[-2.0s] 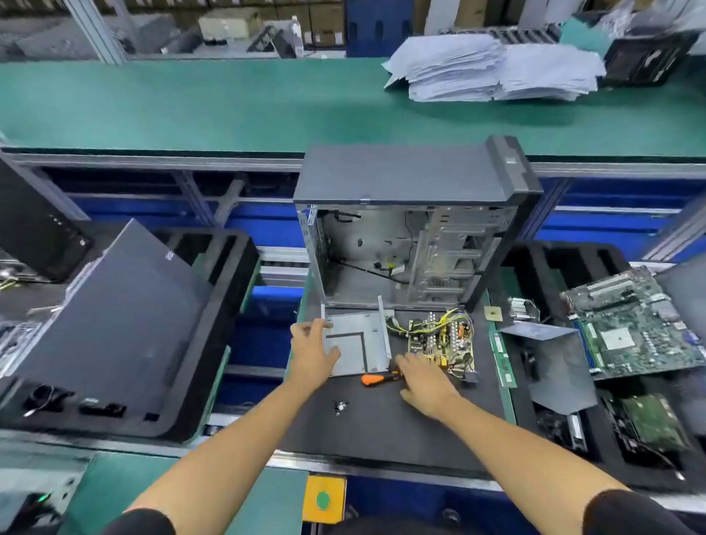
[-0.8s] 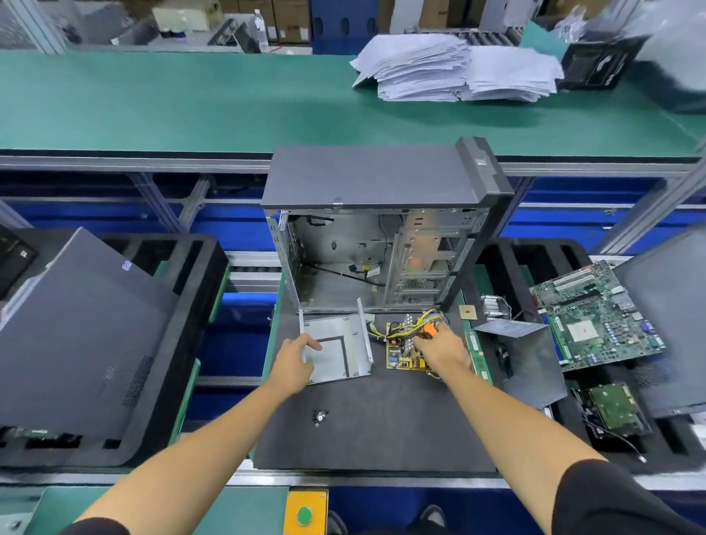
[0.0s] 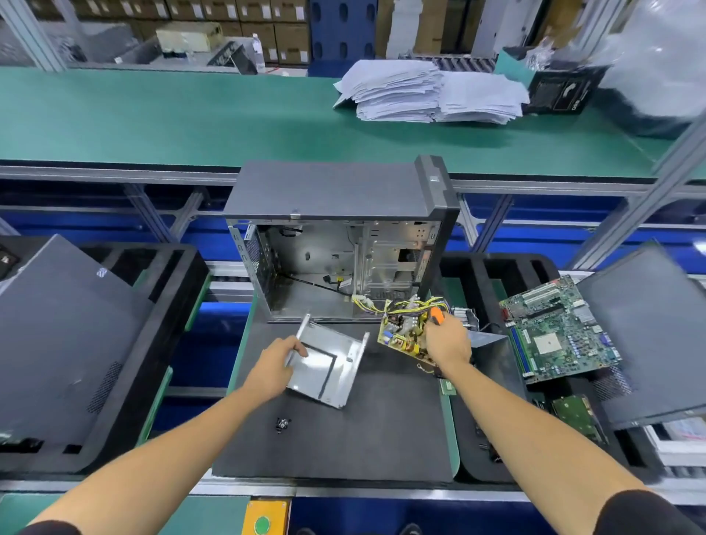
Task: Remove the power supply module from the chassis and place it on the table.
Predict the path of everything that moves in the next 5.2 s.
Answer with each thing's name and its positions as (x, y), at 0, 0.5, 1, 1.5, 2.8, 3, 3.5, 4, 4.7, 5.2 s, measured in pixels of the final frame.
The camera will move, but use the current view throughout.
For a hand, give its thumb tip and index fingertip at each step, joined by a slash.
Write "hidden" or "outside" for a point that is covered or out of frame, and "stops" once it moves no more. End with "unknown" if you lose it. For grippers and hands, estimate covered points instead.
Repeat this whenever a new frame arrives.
orange-handled screwdriver: (437, 317) (418, 317) (396, 319) (397, 321) (392, 322) (386, 334) (364, 344) (361, 356) (388, 336) (394, 351)
silver metal power supply tray: (327, 363) (373, 383) (373, 394) (367, 388) stops
power supply circuit board with yellow wires: (410, 332) (393, 339) (382, 350) (392, 350) (387, 347) (381, 361) (365, 374) (358, 380) (360, 379) (367, 381)
left hand: (281, 366)/(302, 357) (326, 378)/(351, 366) (370, 373)/(350, 345) (401, 353)/(374, 343) (387, 291)/(378, 269) (365, 269)/(370, 257) (337, 281)/(340, 275) (332, 299)/(329, 289) (332, 337)/(331, 325) (377, 389)/(365, 355)
right hand: (433, 326)/(434, 334) (417, 332)/(423, 336) (398, 330)/(403, 341) (395, 332)/(405, 336) (395, 326)/(398, 322) (391, 337)/(388, 324) (370, 346)/(374, 343) (368, 361)/(369, 353) (390, 342)/(393, 336) (391, 361)/(401, 357)

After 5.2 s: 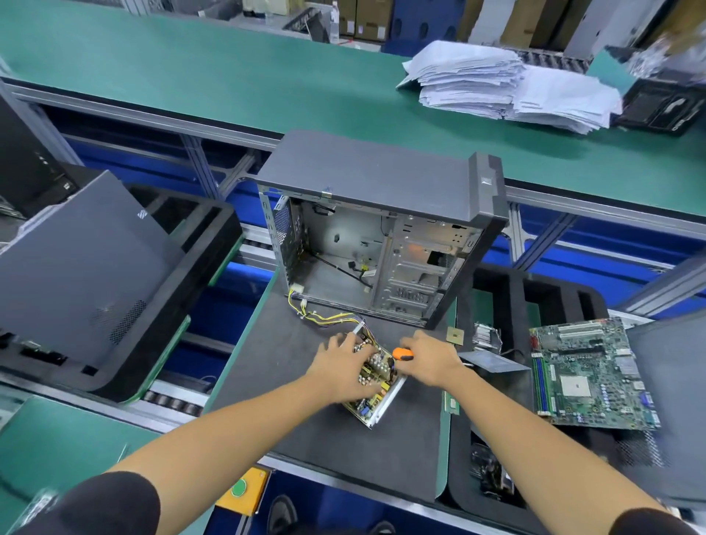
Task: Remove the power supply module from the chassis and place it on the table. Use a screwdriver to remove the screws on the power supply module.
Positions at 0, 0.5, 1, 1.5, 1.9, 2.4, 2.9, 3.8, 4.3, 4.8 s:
orange-handled screwdriver: (403, 354) (406, 346) (404, 344) (400, 342) (406, 343) (415, 344) (415, 368) (411, 369) (422, 355) (434, 303)
power supply circuit board with yellow wires: (368, 378) (373, 380) (372, 381) (370, 379) (369, 379) (363, 373) (366, 369) (362, 365) (367, 363) (369, 372)
left hand: (377, 389)/(372, 351) (375, 373)/(373, 346) (351, 357)/(380, 341) (365, 351)/(374, 347) (369, 355)/(378, 347) (337, 344)/(362, 332) (364, 348)/(371, 344) (348, 409)/(342, 411) (359, 397)/(363, 396) (380, 350)/(379, 338)
right hand: (397, 364)/(408, 362) (406, 356)/(411, 349) (402, 353)/(411, 349) (399, 354)/(406, 346) (402, 357)/(414, 354) (412, 355)/(420, 359) (413, 380)/(426, 380) (408, 380)/(417, 383) (415, 364)/(423, 373) (422, 299)/(422, 309)

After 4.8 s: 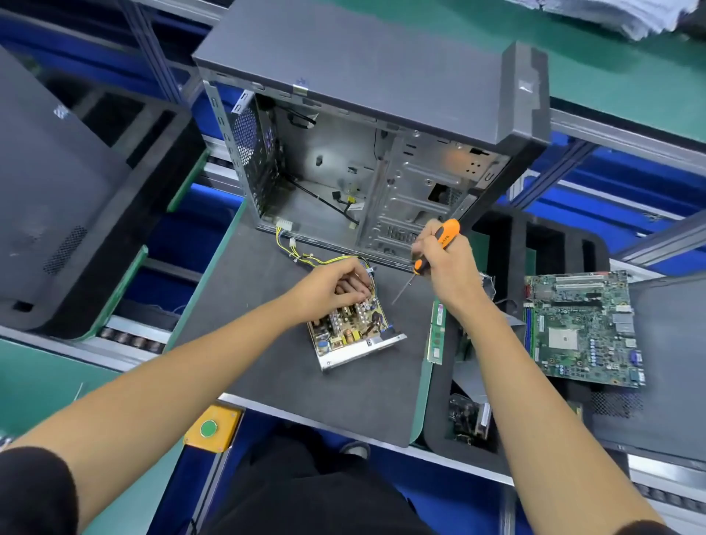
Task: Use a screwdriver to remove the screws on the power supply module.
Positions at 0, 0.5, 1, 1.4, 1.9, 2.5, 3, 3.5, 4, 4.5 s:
orange-handled screwdriver: (432, 249) (410, 257) (409, 256) (408, 257) (396, 263) (408, 263) (406, 264) (429, 274) (434, 274) (430, 267)
left hand: (363, 298)/(363, 286) (366, 303)/(364, 279) (367, 298)/(366, 280) (368, 294)/(362, 270) (367, 302)/(363, 277) (369, 301)/(369, 274) (367, 301)/(367, 280) (381, 333)/(394, 313) (390, 321)/(397, 308) (390, 311)/(391, 305)
right hand: (417, 243)/(417, 256) (402, 252)/(408, 260) (401, 252)/(405, 260) (401, 265)/(398, 263) (397, 264)/(399, 261) (412, 264)/(414, 260) (409, 264)/(412, 261) (431, 272)/(438, 269) (437, 271)/(440, 270) (433, 264)/(436, 265)

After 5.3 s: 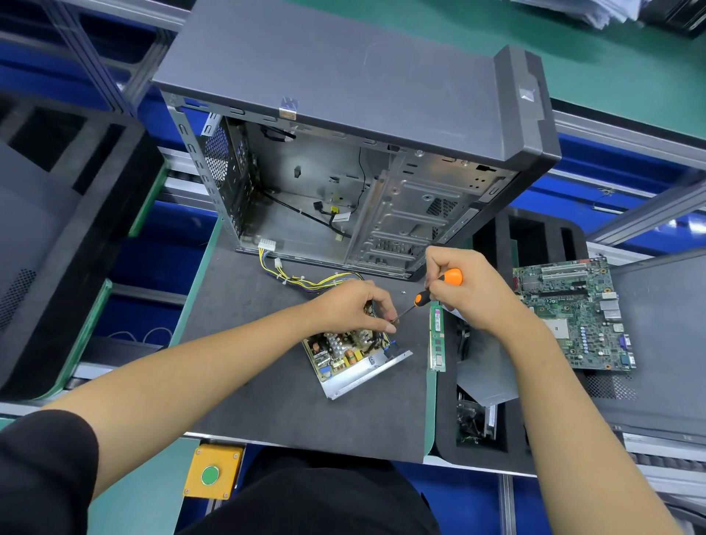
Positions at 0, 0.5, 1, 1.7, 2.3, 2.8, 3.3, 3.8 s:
orange-handled screwdriver: (434, 290) (437, 289) (442, 287) (451, 293) (448, 302) (436, 311) (424, 323) (422, 327)
left hand: (394, 331)/(392, 321) (395, 329)/(394, 320) (391, 340)/(394, 313) (380, 353)/(390, 338) (387, 362)/(401, 350) (381, 350)/(395, 345) stops
right hand: (435, 290)/(437, 286) (441, 288)/(441, 286) (446, 285)/(446, 281) (454, 292)/(457, 289) (452, 300)/(454, 297) (439, 309)/(442, 306) (427, 321)/(432, 318) (425, 325)/(430, 321)

